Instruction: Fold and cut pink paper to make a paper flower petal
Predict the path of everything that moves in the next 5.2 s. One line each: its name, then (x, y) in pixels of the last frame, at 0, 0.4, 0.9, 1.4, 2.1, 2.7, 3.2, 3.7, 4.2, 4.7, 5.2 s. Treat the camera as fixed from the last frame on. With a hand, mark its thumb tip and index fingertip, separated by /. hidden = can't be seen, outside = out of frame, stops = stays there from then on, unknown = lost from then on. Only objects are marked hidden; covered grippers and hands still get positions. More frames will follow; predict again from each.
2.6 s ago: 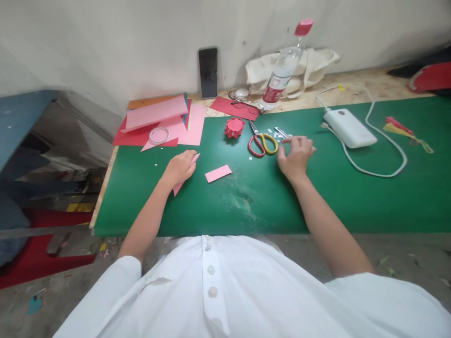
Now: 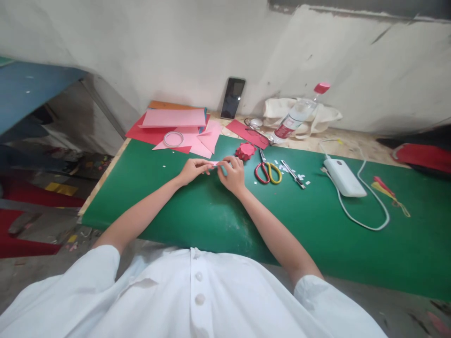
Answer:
left hand: (214, 166)/(213, 166) (215, 168)/(211, 169) (212, 169)/(208, 169) (213, 172)/(210, 172) (213, 171)/(204, 167) stops
right hand: (220, 166)/(216, 166) (217, 167)/(213, 166) (215, 169)/(211, 169) (213, 166)/(216, 175) (213, 167)/(212, 174) (214, 167)/(212, 173) (214, 167)/(213, 175) (214, 169)/(211, 175) (213, 169)/(209, 174) (213, 169)/(212, 176) (213, 170)/(208, 173)

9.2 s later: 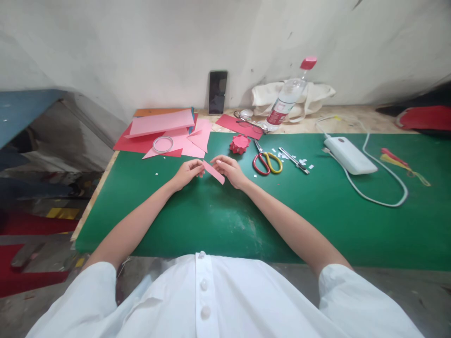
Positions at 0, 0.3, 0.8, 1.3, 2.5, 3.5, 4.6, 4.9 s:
left hand: (207, 165)/(203, 170) (208, 168)/(205, 171) (210, 168)/(204, 172) (212, 171)/(204, 174) (210, 169)/(205, 173) (212, 173)/(203, 176) stops
right hand: (214, 161)/(211, 165) (213, 171)/(215, 173) (208, 172)/(214, 174) (208, 172)/(214, 176) (209, 173)/(213, 177) (207, 175)/(214, 181) (203, 179)/(216, 180) (203, 176)/(216, 180)

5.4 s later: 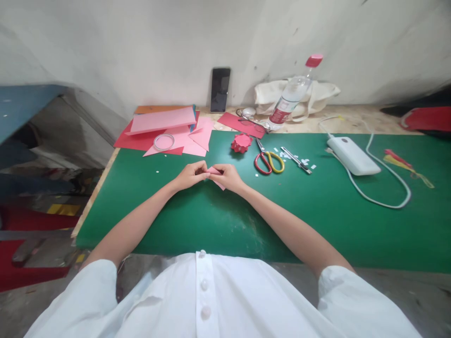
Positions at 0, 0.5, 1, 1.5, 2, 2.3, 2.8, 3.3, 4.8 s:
small pink paper strip: (216, 178) (214, 175) (214, 179) (216, 182) (214, 184) (212, 186) (212, 187) (210, 186) (203, 183)

